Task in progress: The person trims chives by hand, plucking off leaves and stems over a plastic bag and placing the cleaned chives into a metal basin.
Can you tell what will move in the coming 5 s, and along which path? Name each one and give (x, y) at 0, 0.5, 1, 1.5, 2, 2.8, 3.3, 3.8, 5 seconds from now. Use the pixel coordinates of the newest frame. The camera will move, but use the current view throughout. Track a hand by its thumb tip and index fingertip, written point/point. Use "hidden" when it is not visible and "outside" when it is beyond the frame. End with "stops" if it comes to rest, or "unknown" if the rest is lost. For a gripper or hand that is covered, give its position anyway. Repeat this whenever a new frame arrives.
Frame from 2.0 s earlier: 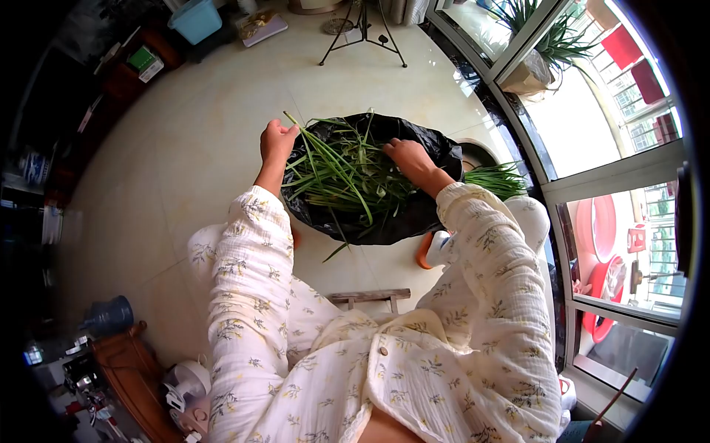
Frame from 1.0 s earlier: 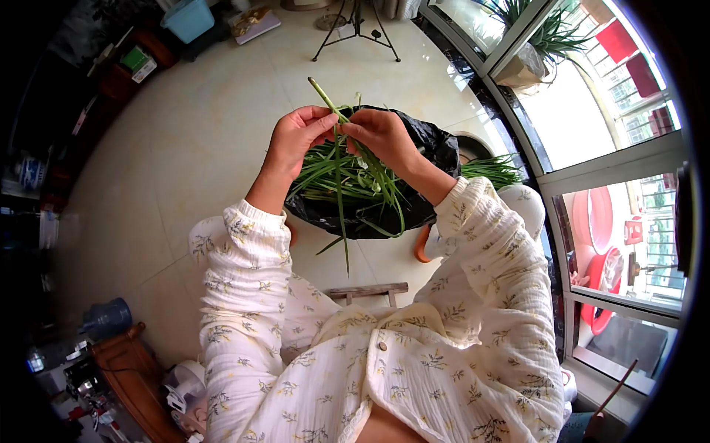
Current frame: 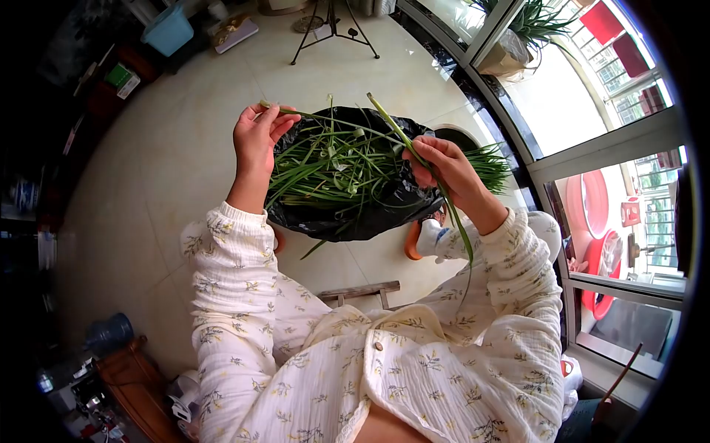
green chive stalk: (426, 166) (395, 172) (371, 172) (396, 190) (416, 152) (435, 99) (437, 104) (443, 94) (471, 89)
left hand: (274, 105)/(273, 107) (326, 139)/(323, 132) (347, 147)/(347, 150) (319, 138)/(321, 144) (327, 151)/(322, 127) (360, 171)/(370, 160) (357, 175)/(374, 185) (339, 155)/(348, 163) (324, 145)/(329, 147)
right hand: (418, 141)/(407, 158) (381, 150)/(368, 172) (360, 149)/(354, 166) (376, 165)/(375, 181) (421, 112)/(407, 115) (487, 49)/(477, 42) (489, 50)/(480, 45) (496, 55)/(487, 48) (539, 69)/(532, 61)

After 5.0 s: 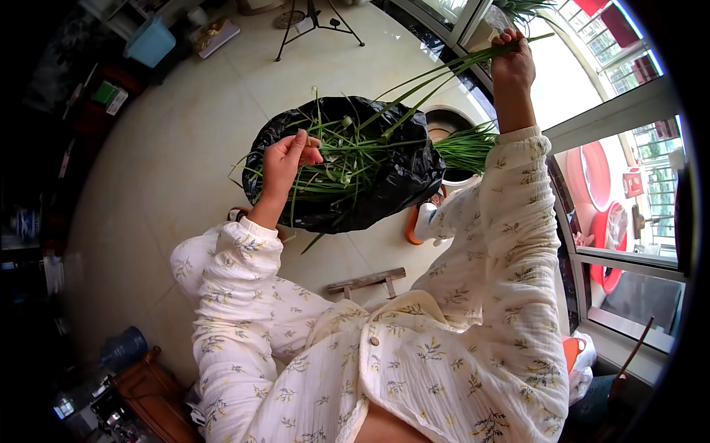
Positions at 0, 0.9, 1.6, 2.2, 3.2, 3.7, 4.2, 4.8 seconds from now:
green chive stalk: (457, 66) (468, 144) hidden hidden hidden hidden hidden hidden
black plastic bag: (343, 167) (343, 167) (343, 167) (341, 165) (335, 163) (329, 163) (331, 161) (347, 163)
pile of untrimmed chives: (328, 162) (328, 162) (328, 162) (304, 163) (311, 157) (312, 151) (311, 150) (334, 154)
left hand: (309, 138)/(316, 139) (276, 141)/(271, 127) (248, 175)/(232, 180) (273, 204)/(271, 213) (252, 218)/(251, 227) (248, 219)/(246, 229) (247, 215)/(242, 223) (331, 233)/(333, 224)
right hand: (526, 40)/(518, 32) (446, 146)/(443, 145) (349, 134)/(345, 128) (312, 171)/(303, 165) (340, 187)/(315, 152) (336, 160)/(322, 146) (339, 151)/(329, 125) (392, 187)/(408, 182)

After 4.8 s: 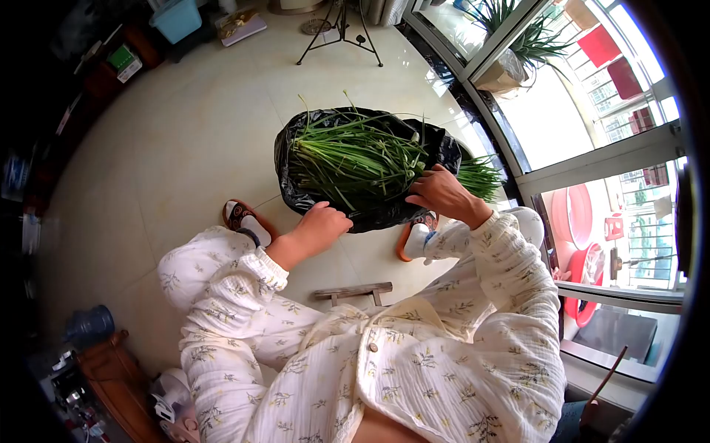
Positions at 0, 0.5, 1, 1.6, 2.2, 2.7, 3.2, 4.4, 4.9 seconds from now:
green chive stalk: hidden hidden hidden (409, 93) (381, 144) (390, 162) (396, 171) (444, 93) (453, 95)
left hand: (343, 233)/(347, 225) (337, 199)/(334, 194) (297, 162)/(291, 159) (331, 115)/(333, 108) (371, 113)/(370, 113) (363, 121)/(358, 123) (346, 122)/(340, 123) (386, 130)/(404, 150) (377, 146)/(384, 156)
right hand: (410, 198)/(422, 196) (429, 192)/(438, 191) (318, 151)/(324, 148) (417, 59)/(422, 59) (379, 109)/(378, 109) (381, 137)/(380, 141) (383, 146)/(385, 150) (484, 70)/(474, 64) (498, 72)/(489, 67)

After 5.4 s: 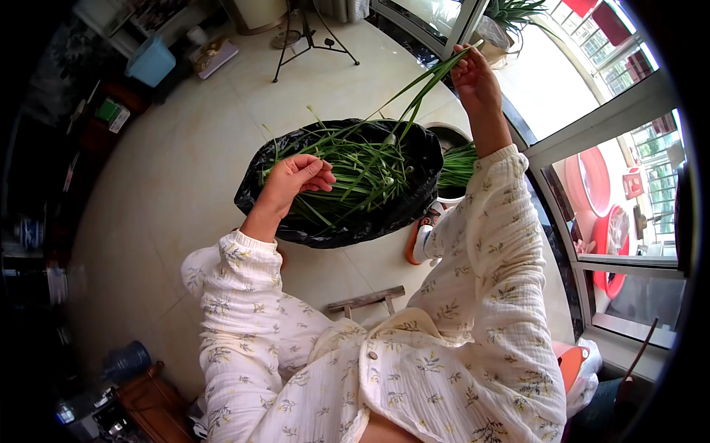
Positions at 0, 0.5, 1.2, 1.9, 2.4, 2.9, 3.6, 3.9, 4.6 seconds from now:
green chive stalk: (422, 86) (414, 87) (395, 92) (398, 88) (410, 89) (417, 88) (426, 93) (424, 93) (440, 92)
left hand: (320, 162)/(329, 168) (316, 163)/(316, 158) (346, 164)/(341, 148) (309, 145)/(313, 148) (331, 191)/(330, 184) (337, 179)/(335, 179) (351, 183)/(347, 168) (351, 184)/(350, 179) (352, 168)/(350, 172)
right hand: (475, 50)/(465, 46) (477, 49)/(469, 47) (442, 51)/(436, 48) (457, 49)/(450, 46) (477, 52)/(470, 49) (488, 55)/(480, 52) (494, 63)/(488, 59) (493, 62)/(487, 58) (504, 67)/(499, 64)

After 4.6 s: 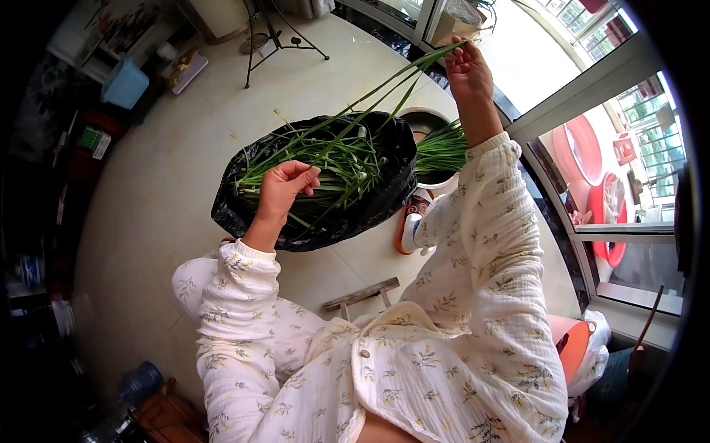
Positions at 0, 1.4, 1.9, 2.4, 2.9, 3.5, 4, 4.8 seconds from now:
green chive stalk: (399, 78) (445, 146) hidden hidden hidden hidden hidden hidden
green chive stalk: hidden hidden hidden hidden (260, 185) (222, 198) (304, 220) (309, 222)
left hand: (317, 169)/(316, 173) (278, 152)/(279, 139) (236, 178)/(233, 173) (236, 206)/(235, 203) (238, 184)/(240, 174) (191, 160)/(193, 139) (286, 189)/(291, 182) (279, 191)/(287, 194)
right hand: (469, 42)/(463, 39) (409, 158)/(409, 157) (384, 73)/(382, 72) (255, 192)/(251, 186) (225, 154)/(232, 140) (144, 47)/(160, 58) (289, 176)/(294, 178) (306, 178)/(306, 170)

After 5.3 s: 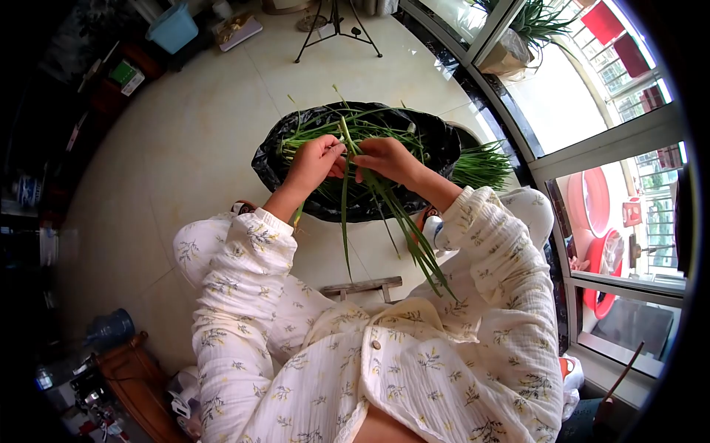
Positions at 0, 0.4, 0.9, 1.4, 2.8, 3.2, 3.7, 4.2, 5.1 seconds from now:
green chive stalk: (384, 195) (405, 178) (421, 180) (437, 173) (382, 188) (384, 188) (387, 188) (387, 187) (382, 182)
left hand: (342, 145)/(346, 151) (347, 128)/(345, 132) (353, 120)/(350, 123) (355, 120)/(355, 113) (354, 140)/(355, 138) (354, 139)/(355, 137) (361, 141)/(362, 142) (355, 140)/(356, 144) (347, 136)/(348, 133)
right hand: (356, 160)/(360, 164) (379, 150)/(376, 160) (403, 160)/(398, 172) (421, 149)/(412, 159) (367, 158)/(365, 161) (367, 157)/(367, 159) (369, 162)/(380, 161) (370, 159)/(377, 164) (369, 166)/(374, 164)

